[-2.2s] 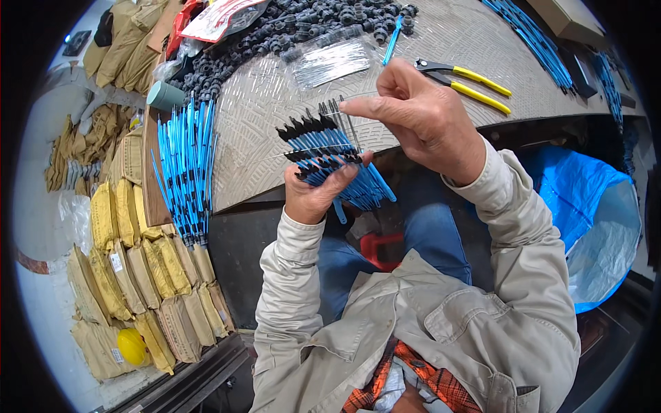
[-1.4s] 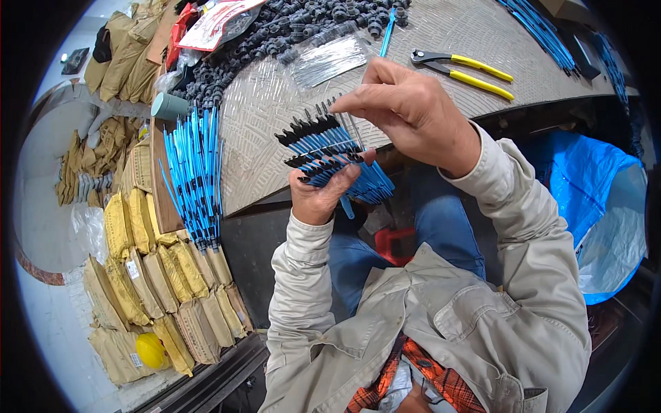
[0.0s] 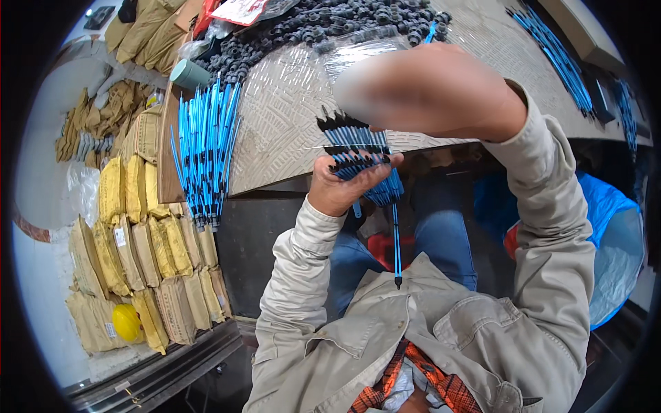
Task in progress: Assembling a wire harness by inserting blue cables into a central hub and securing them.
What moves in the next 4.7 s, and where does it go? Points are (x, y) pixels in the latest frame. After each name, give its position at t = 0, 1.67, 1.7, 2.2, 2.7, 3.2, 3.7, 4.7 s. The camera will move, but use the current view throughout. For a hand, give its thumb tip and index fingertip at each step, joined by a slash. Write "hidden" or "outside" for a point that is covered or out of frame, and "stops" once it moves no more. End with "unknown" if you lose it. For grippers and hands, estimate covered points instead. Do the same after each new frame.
bundle of blue ribs with black tips: (362, 160) (361, 163) (360, 164) (361, 171) (360, 164) (364, 165) (368, 151) (376, 154)
left hand: (386, 171)/(384, 169) (381, 182)/(379, 148) (382, 182)/(379, 148) (380, 186)/(384, 163) (381, 184)/(383, 162) (374, 182)/(376, 147) (382, 166)/(390, 151) (395, 178)/(400, 158)
right hand: (387, 115)/(378, 102) (355, 121)/(355, 115) (355, 122)/(355, 116) (353, 142)/(351, 132) (350, 130)/(344, 124) (339, 129)/(337, 123) (339, 113)/(331, 109) (401, 136)/(380, 110)

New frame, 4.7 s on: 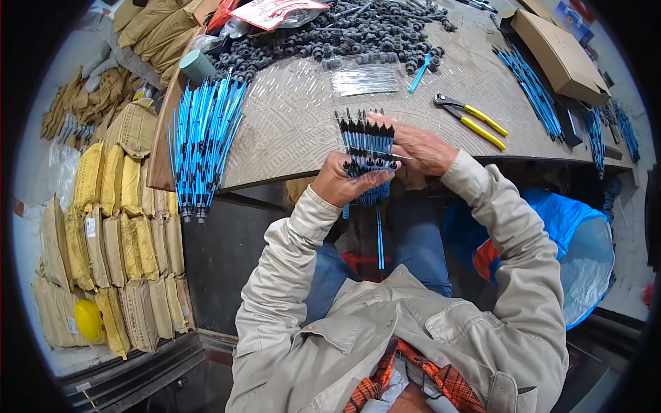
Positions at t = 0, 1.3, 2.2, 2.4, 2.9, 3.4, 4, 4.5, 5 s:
bundle of blue ribs with black tips: (369, 160) (362, 190) (370, 194) (368, 199) (369, 194) stops
left hand: (386, 181)/(392, 164) (370, 229)/(386, 192) (346, 216)/(363, 155) (353, 212)/(384, 153) (357, 190)/(381, 149) (365, 202)/(380, 153) (358, 194)/(381, 152) (353, 194)/(383, 148) (350, 193)/(382, 148)
right hand: (392, 147)/(375, 123) (365, 171)/(349, 150) (367, 149)/(349, 131) (369, 131)/(352, 118) (370, 75)/(373, 73) (373, 85)/(370, 85) (396, 117)/(393, 116) (396, 113)/(391, 112) (392, 113)/(388, 112)

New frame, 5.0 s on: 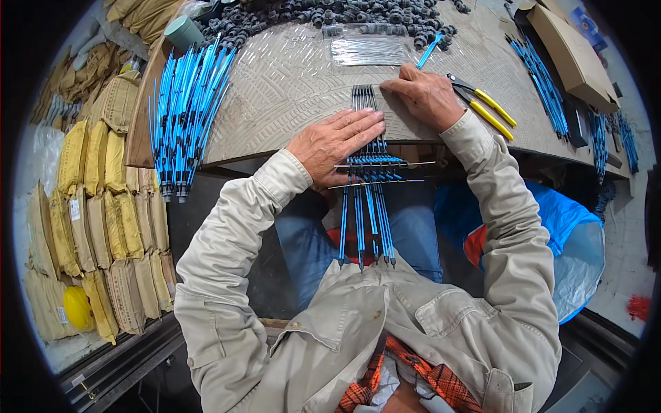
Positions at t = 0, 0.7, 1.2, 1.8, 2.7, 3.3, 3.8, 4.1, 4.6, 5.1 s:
bundle of blue ribs with black tips: (368, 170) (371, 169) (372, 167) (367, 181) (376, 170) (378, 172) (425, 228) (428, 229) (428, 234) (423, 227)
thin metal binding wire: hidden (366, 88) (354, 87) (363, 93) hidden hidden (449, 177) (439, 170) (437, 184) (432, 184)
left hand: (344, 171)/(383, 126) (351, 173)/(383, 126) (365, 183)/(387, 126) (375, 162)/(380, 110) (387, 161)/(379, 122) (381, 167)/(378, 137) (414, 244)/(421, 229) (367, 227)/(346, 163) (298, 41)/(297, 36) (312, 10)/(309, 11)
right hand: (395, 89)/(390, 87) (379, 86)/(382, 82) (387, 82)/(386, 77) (363, 171)/(382, 154) (432, 169)/(458, 136) (378, 164)/(364, 130) (431, 210)/(418, 201) (423, 206)/(409, 198) (421, 219)/(408, 210) (416, 218)/(404, 208)

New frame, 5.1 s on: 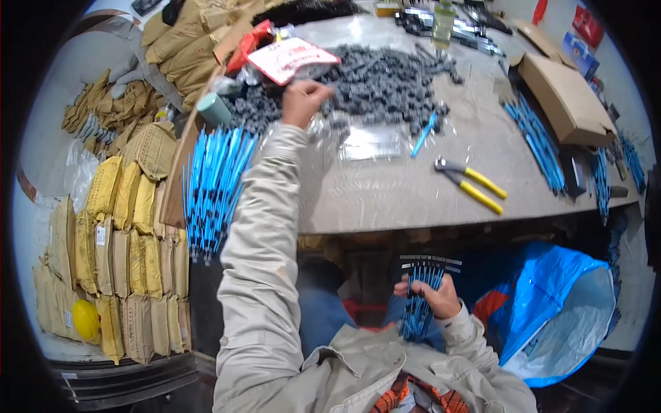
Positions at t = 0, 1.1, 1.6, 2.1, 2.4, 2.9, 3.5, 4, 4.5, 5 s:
bundle of blue ribs with black tips: (420, 296) (416, 315) (422, 316) (422, 315) (421, 317) (420, 318) (418, 321) (421, 319) (417, 322) (418, 330)
gray plastic hub: hidden (393, 285) (402, 279) (403, 277) (405, 276) (403, 281) (398, 281) (399, 285) (391, 292) (388, 303)
thin metal binding wire: (431, 258) (426, 279) (432, 279) (432, 278) (429, 281) (430, 282) (425, 286) (424, 286) (413, 288) (412, 296)
left hand: (330, 93)/(328, 93) (386, 271)/(385, 271) (401, 298)/(398, 268) (404, 298)/(400, 264) (399, 296)/(400, 265) (402, 302)/(402, 272) (406, 298)/(394, 269) (401, 299)/(398, 273) (387, 306)/(390, 281) (377, 317)/(387, 286)
right hand: (414, 288)/(405, 279) (402, 310)/(398, 296) (410, 311)/(407, 293) (409, 311)/(408, 295) (405, 313)/(405, 298) (408, 313)/(408, 297) (404, 315)/(405, 298) (408, 308)/(413, 289) (403, 315)/(407, 294) (406, 316)/(407, 296)

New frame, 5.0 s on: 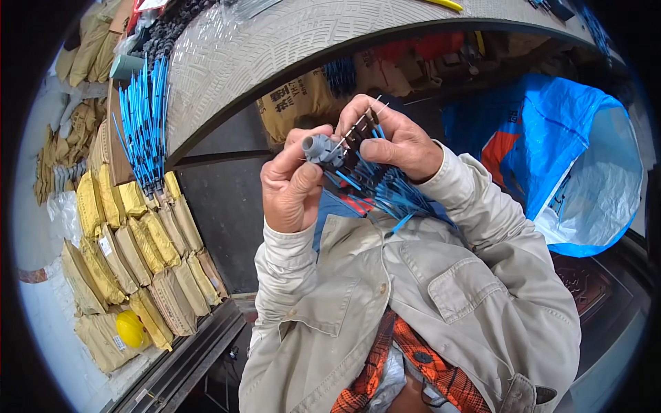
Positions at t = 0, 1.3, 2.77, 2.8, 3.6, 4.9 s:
bundle of blue ribs with black tips: (380, 178) (379, 192) (384, 159) (379, 159) (360, 153) (347, 151)
gray plastic hub: (322, 151) (327, 182) (353, 142) (349, 144) (312, 135) (291, 140)
thin metal binding wire: (351, 131) (355, 151) (388, 159) (384, 159) (335, 117) hidden
left hand: (311, 173)/(315, 130) (321, 195)/(335, 162) (363, 175)/(355, 121) (359, 171)/(351, 122) (320, 148)/(306, 116) (305, 144)/(296, 121)
right hand: (352, 160)/(345, 133) (356, 189)/(351, 170) (351, 178)/(382, 164) (347, 176)/(377, 164) (343, 151)/(343, 139) (341, 142)/(330, 121)

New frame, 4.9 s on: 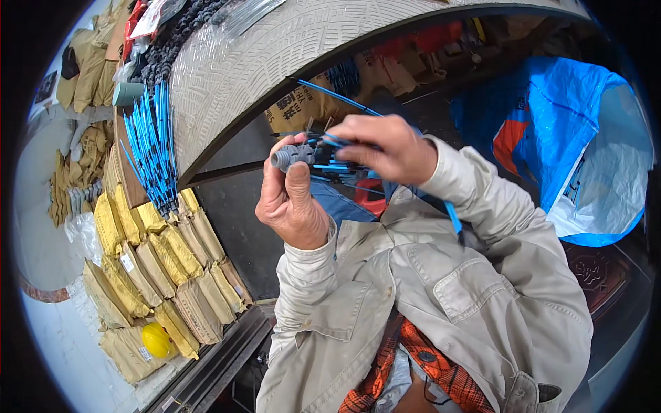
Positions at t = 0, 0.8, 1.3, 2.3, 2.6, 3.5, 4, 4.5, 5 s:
bundle of blue ribs with black tips: (349, 162) (351, 162) (354, 174) (364, 173) (382, 185) (280, 283) (293, 262) (272, 233) (265, 241)
gray plastic hub: (291, 158) (305, 162) (304, 178) (312, 179) (329, 190) (222, 295) (252, 288) (261, 222) (256, 232)
yellow-handled pliers: outside outside outside outside outside outside outside outside (280, 201)
left hand: (304, 161)/(294, 138) (321, 167)/(309, 146) (324, 176)/(312, 148) (324, 177)/(317, 155) (356, 172)/(337, 165) (234, 280)/(218, 281) (270, 268)/(249, 274) (281, 221)/(258, 216) (276, 217)/(253, 216)
right hand: (343, 153)/(329, 134) (358, 156)/(331, 128) (368, 173)/(339, 149) (364, 171)/(356, 167) (386, 182)/(385, 176) (310, 114)/(314, 130) (277, 214)/(272, 216) outside (335, 179)/(316, 167)

